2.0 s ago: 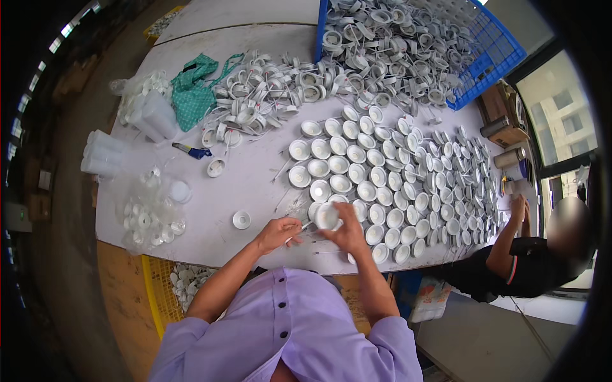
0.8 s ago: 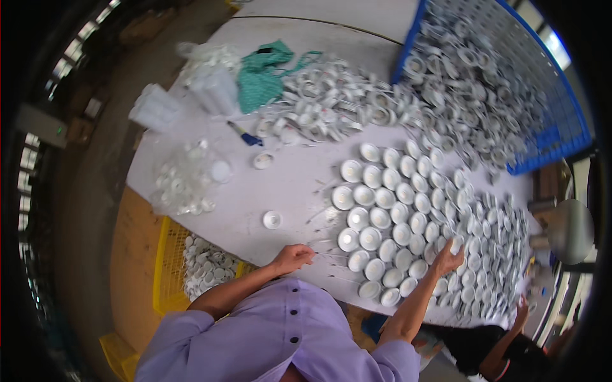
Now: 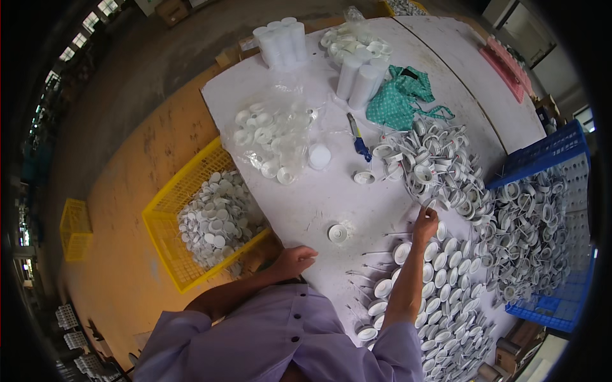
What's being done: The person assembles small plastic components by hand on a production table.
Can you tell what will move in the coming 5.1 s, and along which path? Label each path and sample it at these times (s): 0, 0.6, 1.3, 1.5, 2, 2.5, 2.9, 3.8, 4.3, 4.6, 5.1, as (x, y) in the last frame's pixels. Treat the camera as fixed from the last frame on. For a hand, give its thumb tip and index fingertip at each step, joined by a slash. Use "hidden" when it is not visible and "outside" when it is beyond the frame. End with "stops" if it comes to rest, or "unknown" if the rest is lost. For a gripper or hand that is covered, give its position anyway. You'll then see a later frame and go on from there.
white round lamp housing with wire: (424, 199) (368, 236) (352, 231) (336, 222) (310, 215) (315, 224) (331, 236) (342, 247) (349, 260) (366, 277) (421, 347)
white plastic reflector cup: (338, 233) hidden hidden hidden (338, 231) (351, 233) (329, 242) (341, 249) (351, 262) (369, 280) (423, 348)
left hand: (314, 262)/(317, 255) (364, 254)/(372, 231) (344, 248)/(355, 234) (331, 240)/(340, 229) (311, 232)/(318, 219) (310, 238)/(318, 222) (322, 249)/(332, 234) (332, 252)/(345, 242) (341, 261)/(349, 256) (356, 278)/(361, 272) (362, 288)/(364, 281)
right hand: (422, 208)/(426, 211) (358, 251)/(366, 250) (356, 236)/(360, 235) (360, 236)/(366, 230) (333, 239)/(347, 232) (346, 243)/(362, 233) (328, 255)/(345, 236) (350, 250)/(355, 244) (343, 271)/(370, 256) (355, 288)/(384, 274) (412, 344)/(428, 347)

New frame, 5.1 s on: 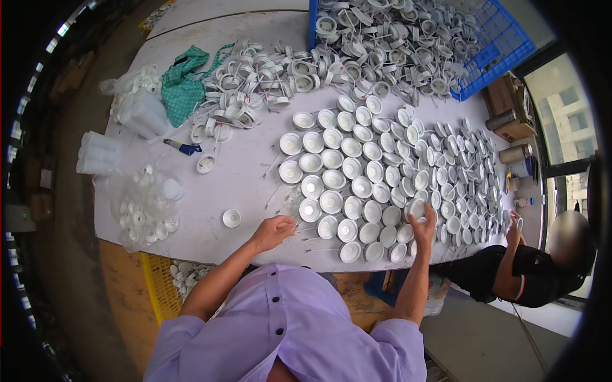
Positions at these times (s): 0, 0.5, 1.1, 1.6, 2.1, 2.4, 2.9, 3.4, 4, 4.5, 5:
white round lamp housing with wire: hidden hidden hidden (286, 102) (264, 185) (263, 220) (255, 220) (253, 219) (224, 245) (223, 242) (228, 226)
white plastic reflector cup: (231, 218) (231, 218) (231, 218) (231, 218) (231, 218) (231, 218) (231, 218) (231, 218) (238, 216) (237, 211) (223, 234)
left hand: (293, 231)/(293, 224) (289, 234)/(291, 229) (283, 238)/(284, 232) (254, 243)/(257, 241) (260, 194)/(254, 185) (263, 224)/(266, 224) (249, 230)/(254, 212) (246, 231)/(249, 220) (223, 254)/(227, 249) (222, 251)/(226, 246) (229, 239)/(232, 231)
right hand: (407, 217)/(423, 203) (419, 218)/(433, 208) (392, 165)/(396, 157) (294, 100)/(292, 92) (277, 186)/(267, 185) (262, 223)/(246, 215) (259, 242)/(252, 201) (254, 222)/(255, 210) (246, 225)/(241, 202) (244, 218)/(241, 201) (237, 245)/(222, 222)

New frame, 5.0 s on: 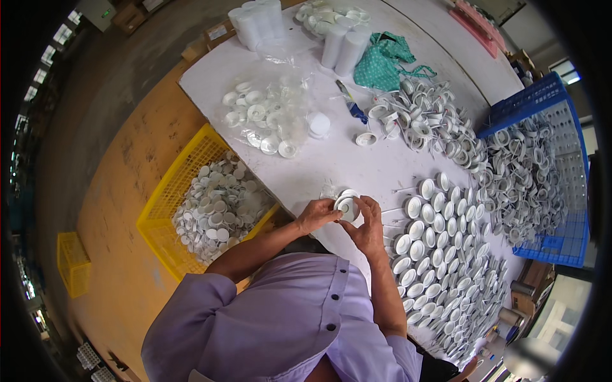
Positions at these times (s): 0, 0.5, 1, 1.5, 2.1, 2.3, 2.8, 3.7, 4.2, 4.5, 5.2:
white round lamp housing with wire: (347, 203) (356, 213) (367, 222) (383, 237) (468, 257) (467, 250) (463, 248) hidden hidden hidden hidden
white plastic reflector cup: (347, 208) (357, 213) (367, 223) (384, 237) (469, 257) (468, 250) (464, 248) hidden hidden hidden hidden
white round lamp housing with wire: hidden hidden hidden hidden hidden hidden hidden (483, 178) (497, 168) (441, 186) (381, 196)
left hand: (341, 214)/(343, 208) (350, 216)/(350, 212) (360, 225)/(361, 223) (374, 238)/(372, 236) (381, 240)/(382, 236) (373, 240)/(374, 236) (370, 241)/(371, 239) (358, 235)/(358, 233) (383, 230)/(383, 229) (423, 198)/(421, 204) (381, 221)/(386, 200)
right hand: (344, 224)/(357, 199) (365, 217)/(366, 211) (376, 227)/(377, 221) (378, 249)/(402, 229) (462, 256)/(475, 258) (461, 249)/(473, 251) (459, 248)/(469, 250) (483, 183)/(479, 187) (497, 184)/(495, 180) (447, 211)/(448, 203) (364, 228)/(362, 218)

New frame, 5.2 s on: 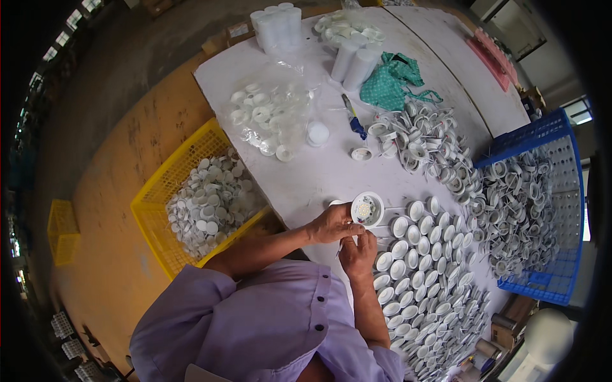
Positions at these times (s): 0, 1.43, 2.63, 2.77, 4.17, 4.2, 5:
white round lamp housing with wire: (367, 209) (310, 192) (334, 217) (336, 217) (450, 251) (454, 252) hidden
white plastic reflector cup: (337, 204) (339, 209) (334, 218) (336, 218) (450, 251) (454, 252) hidden
left hand: (363, 233)/(371, 213) (307, 204)/(310, 199) (329, 221)/(335, 218) (329, 220)/(336, 217) (360, 232)/(359, 232) (358, 232)/(356, 232) (341, 243)/(342, 241)
right hand: (347, 239)/(345, 228) (336, 220)/(348, 202) (342, 222)/(345, 218) (344, 221)/(347, 218) (440, 252)/(459, 247) (444, 251)/(461, 248) (458, 224)/(466, 225)

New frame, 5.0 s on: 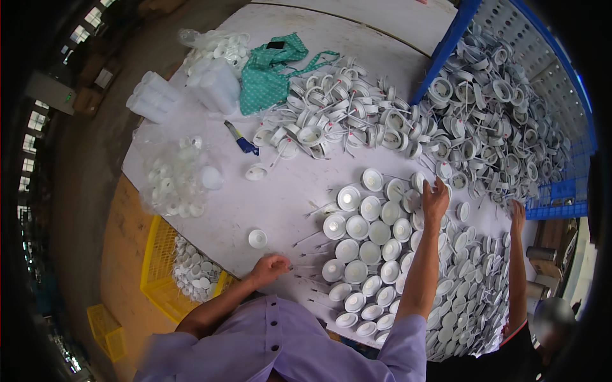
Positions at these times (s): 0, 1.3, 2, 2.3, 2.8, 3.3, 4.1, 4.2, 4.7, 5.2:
white round lamp housing with wire: (444, 171) (314, 241) (257, 247) (249, 242) (252, 235) (266, 237) (277, 238) (278, 239) (286, 244) (302, 255)
white plastic reflector cup: (257, 239) (257, 239) (257, 239) (267, 235) (262, 235) (239, 250) (257, 247) (259, 247) (268, 251) (294, 260)
left hand: (285, 266)/(289, 263) (279, 276)/(291, 257) (242, 266)/(248, 263) (233, 258)/(239, 255) (233, 252)/(241, 247) (244, 254)/(253, 249) (254, 251)/(260, 249) (254, 251)/(260, 249) (266, 256)/(272, 254) (291, 260)/(294, 259)
right hand: (425, 184)/(438, 179) (302, 247)/(297, 236) (270, 251)/(275, 234) (269, 242)/(276, 228) (266, 244)/(273, 226) (247, 260)/(245, 236) (267, 247)/(274, 241) (269, 247)/(276, 241) (277, 258)/(287, 241) (290, 273)/(299, 249)

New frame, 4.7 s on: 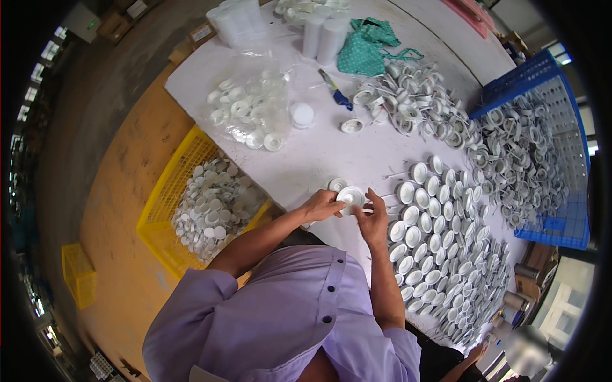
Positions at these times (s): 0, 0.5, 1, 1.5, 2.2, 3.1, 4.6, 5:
white round lamp housing with wire: (351, 200) (374, 212) (466, 217) (475, 204) hidden hidden hidden hidden
white plastic reflector cup: (351, 200) (376, 212) (469, 217) (477, 204) hidden hidden hidden hidden
white round lamp housing with wire: hidden hidden hidden (485, 187) (485, 187) (476, 173) (301, 176) (302, 185)
left hand: (346, 205)/(346, 205) (367, 213)/(364, 213) (360, 215)/(358, 213) (346, 221)/(347, 219) (348, 220)/(346, 219) (348, 218)/(347, 216) (299, 187)/(300, 181) (299, 197)/(300, 191)
right hand: (356, 209)/(369, 194) (368, 224)/(387, 201) (459, 218)/(475, 215) (472, 202)/(480, 208) (479, 194)/(485, 197) (488, 175)/(483, 175) (342, 199)/(352, 185) (336, 193)/(346, 183)

